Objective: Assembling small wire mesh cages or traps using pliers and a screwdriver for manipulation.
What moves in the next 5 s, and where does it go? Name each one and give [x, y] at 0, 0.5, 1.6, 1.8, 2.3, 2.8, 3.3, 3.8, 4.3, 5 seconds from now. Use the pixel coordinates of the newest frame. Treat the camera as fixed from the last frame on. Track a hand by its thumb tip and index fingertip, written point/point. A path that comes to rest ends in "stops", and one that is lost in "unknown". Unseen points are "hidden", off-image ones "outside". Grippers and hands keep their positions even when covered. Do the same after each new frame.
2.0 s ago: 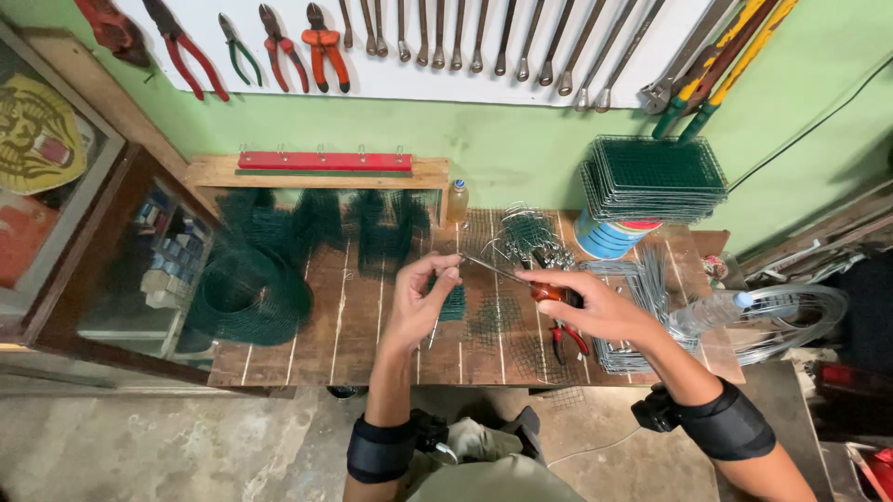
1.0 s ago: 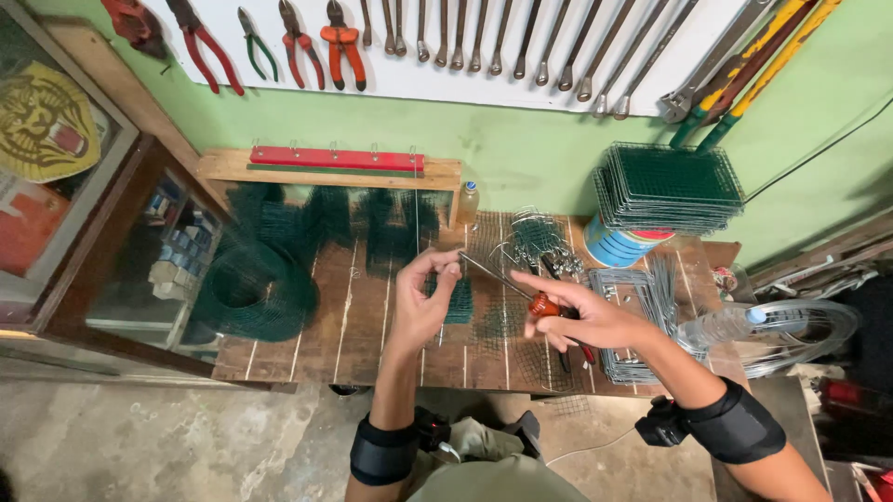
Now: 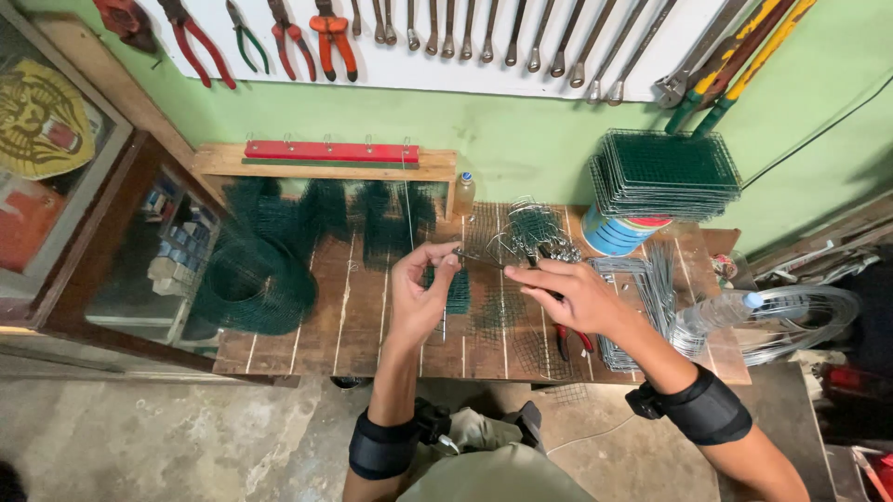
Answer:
orange and black screwdriver: [525, 279] [528, 298] [541, 288] [543, 288] [542, 294] [534, 280] [538, 279] [542, 289] [536, 277] [523, 241]
wire mesh panel with bent wire rod: [438, 273] [439, 274] [444, 285] [446, 287] [446, 296] [442, 296] [442, 293] [441, 294] [442, 296] [454, 286]
left hand: [454, 258]/[461, 250] [454, 260]/[461, 247] [461, 274]/[463, 268] [462, 276]/[464, 275] [461, 290]/[461, 288] [461, 289]/[458, 289] [458, 288]/[451, 290] [459, 286]/[454, 286] [462, 294]/[456, 293] [476, 276]/[473, 267]
right hand: [529, 295]/[507, 270] [536, 315]/[505, 278] [553, 299]/[520, 279] [552, 302]/[525, 280] [555, 307]/[524, 287] [548, 300]/[521, 281] [547, 296]/[516, 274] [548, 300]/[510, 278] [543, 298]/[513, 277] [489, 268]/[505, 258]

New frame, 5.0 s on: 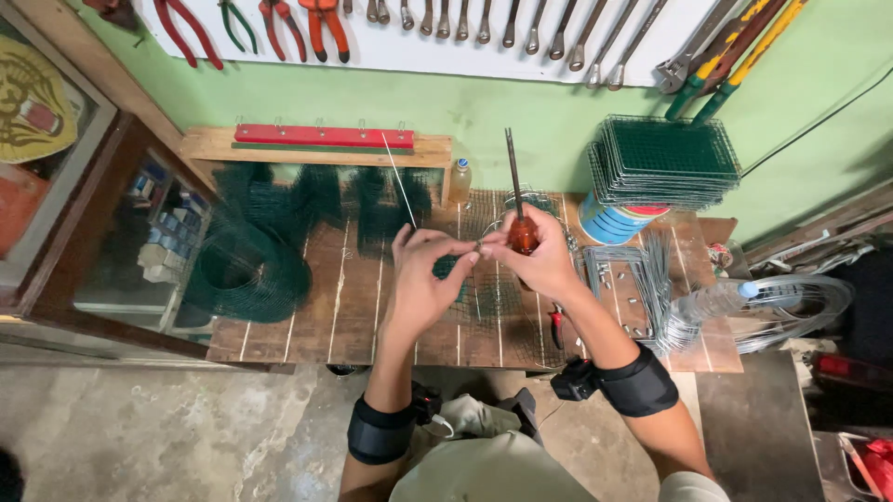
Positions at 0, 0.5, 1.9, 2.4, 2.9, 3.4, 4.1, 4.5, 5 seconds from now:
orange and black screwdriver: [522, 223] [532, 215] [497, 280] stops
red needle-nose pliers: [557, 321] hidden [561, 315] [543, 247] [523, 234] [534, 239] [536, 239] [538, 244] [549, 313]
wire mesh panel with bent wire rod: [452, 268] [450, 255] [447, 218] [456, 222] [452, 229] [451, 236] [450, 237] [441, 232] [435, 236]
left hand: [474, 258]/[471, 249] [466, 244]/[444, 236] [473, 246]/[431, 187] [477, 251]/[456, 205] [474, 259]/[457, 207] [469, 267]/[456, 211] [469, 268]/[450, 209] [459, 257]/[434, 203] [466, 270]/[429, 217]
right hand: [487, 250]/[503, 240] [500, 233]/[519, 220] [552, 323]/[572, 305] [536, 262]/[529, 226] [512, 250]/[505, 208] [515, 266]/[516, 248] [513, 257]/[506, 239] [524, 255]/[527, 240] [541, 306]/[542, 302]

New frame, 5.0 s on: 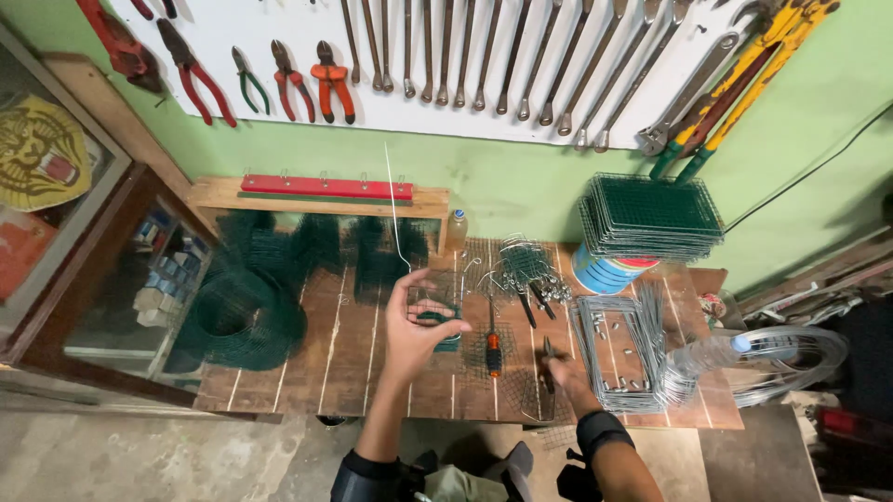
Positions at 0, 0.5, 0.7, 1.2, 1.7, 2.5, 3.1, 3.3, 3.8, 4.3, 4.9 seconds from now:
orange and black screwdriver: [493, 337] [493, 337] [493, 337] [493, 337] [496, 337] [505, 324] [495, 325] [496, 326] [507, 319] stops
wire mesh panel with bent wire rod: [437, 293] [457, 293] [459, 290] [466, 312] [441, 297] [427, 295] [419, 300] stops
left hand: [467, 326]/[431, 274] [486, 325]/[453, 263] [485, 312]/[451, 258] [476, 297]/[473, 284] [458, 287]/[462, 293] [431, 283]/[443, 272] [426, 286]/[432, 277] stops
right hand: [543, 356]/[544, 352] [498, 272]/[485, 272] [499, 265]/[489, 271] [499, 270]/[484, 269] [482, 360]/[495, 348] [523, 334]/[507, 311] [514, 337]/[495, 315] [515, 336]/[496, 314] [525, 338]/[506, 308] [532, 333]/[512, 311] [533, 336]/[512, 314]

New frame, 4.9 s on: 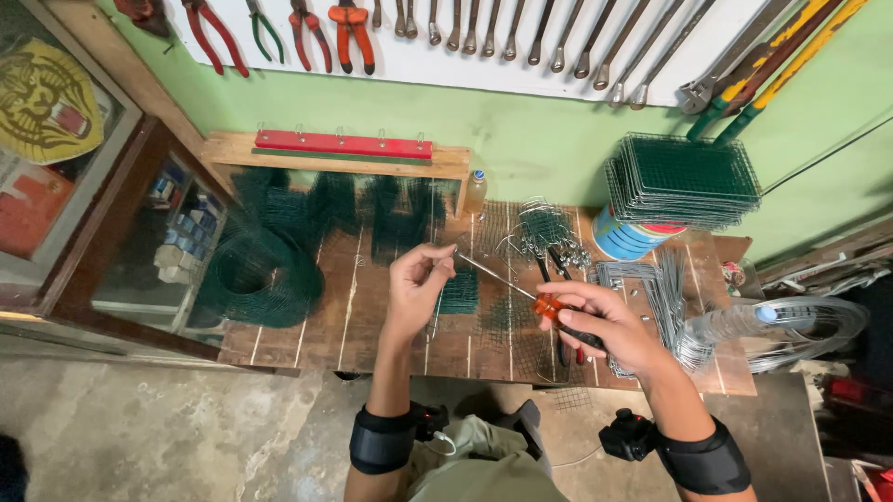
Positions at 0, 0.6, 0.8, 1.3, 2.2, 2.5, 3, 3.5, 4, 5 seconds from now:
orange and black screwdriver: [540, 301] [536, 309] [530, 314] [538, 299] [531, 307] [535, 305] [545, 292] [546, 270] [546, 271] [536, 259]
wire mesh panel with bent wire rod: [438, 276] [443, 274] [446, 273] [446, 274] [443, 273] [443, 277] [448, 286] [449, 290] [450, 290] [456, 284]
left hand: [449, 264]/[454, 250] [455, 261]/[460, 253] [458, 261]/[464, 250] [455, 260]/[461, 250] [449, 258]/[454, 250] [450, 266]/[456, 250] [462, 278]/[463, 275] [472, 280]/[471, 276] [469, 277]/[468, 275] [484, 270]/[480, 256]
right hand: [562, 314]/[540, 289] [561, 308]/[527, 299] [554, 314]/[522, 305] [544, 321]/[537, 293] [538, 329]/[524, 290] [547, 325]/[515, 287] [544, 307]/[510, 304] [547, 286]/[556, 275] [551, 280]/[553, 270] [516, 275]/[520, 255]

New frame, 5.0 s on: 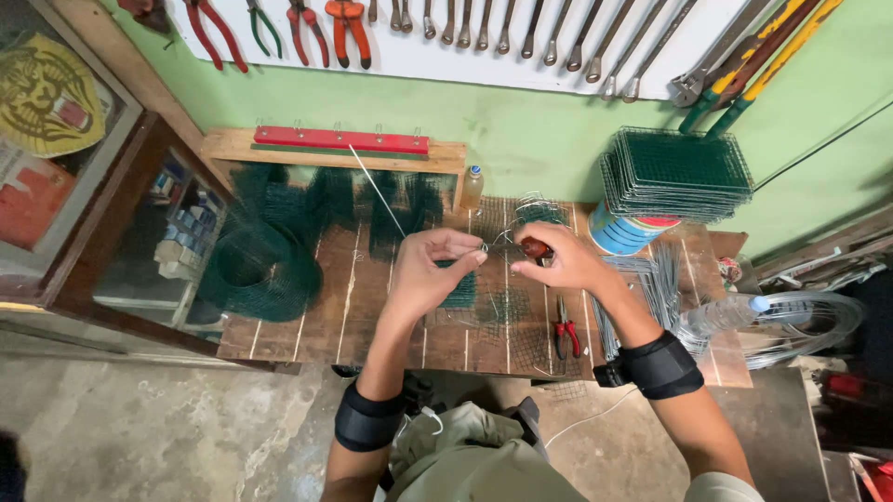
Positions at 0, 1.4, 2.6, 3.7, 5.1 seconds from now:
orange and black screwdriver: [533, 247] [560, 240] [537, 310] stops
red needle-nose pliers: [564, 328] hidden [563, 329] [691, 239] [664, 242]
wire mesh panel with bent wire rod: [453, 271] [484, 255] [508, 258] [517, 257] [496, 260]
left hand: [481, 257]/[477, 244] [482, 241]/[473, 208] [528, 266]/[503, 247] [539, 266]/[512, 255] [509, 272]/[491, 242]
right hand: [513, 264]/[517, 244] [529, 236]/[525, 237] [538, 341]/[556, 322] [566, 272]/[563, 257] [545, 267]/[543, 245]

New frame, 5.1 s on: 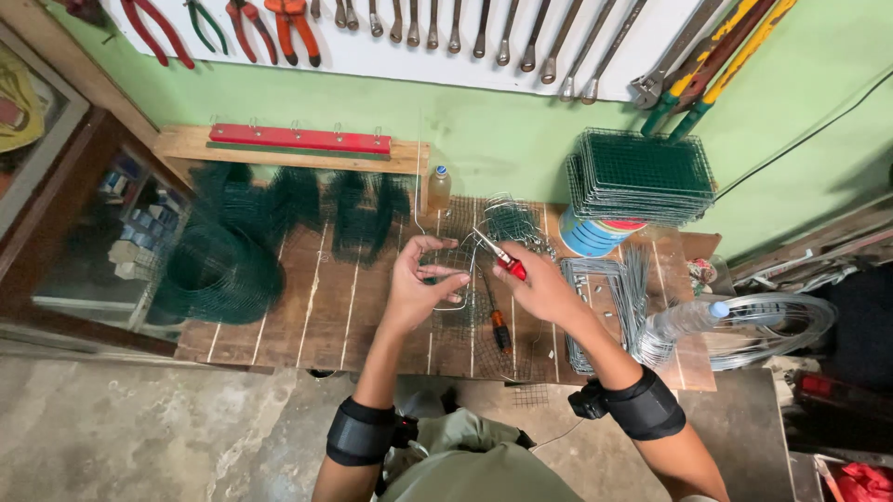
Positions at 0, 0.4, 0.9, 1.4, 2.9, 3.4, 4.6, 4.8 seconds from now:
orange and black screwdriver: [495, 315] [495, 315] [495, 315] [498, 315] [518, 264] [519, 262] [492, 264] [487, 269]
red needle-nose pliers: [508, 261] [514, 292] [518, 324] [523, 330] stops
left hand: [461, 277]/[443, 248] [456, 280]/[417, 231] [438, 265]/[402, 225] [423, 253]/[410, 221] [435, 256]/[421, 226] stops
right hand: [499, 271]/[497, 249] [501, 291]/[503, 296] [514, 332]/[528, 308] [498, 333]/[508, 313] [543, 275]/[518, 245] [544, 272]/[518, 239] [535, 271]/[510, 245] [535, 277]/[504, 249]

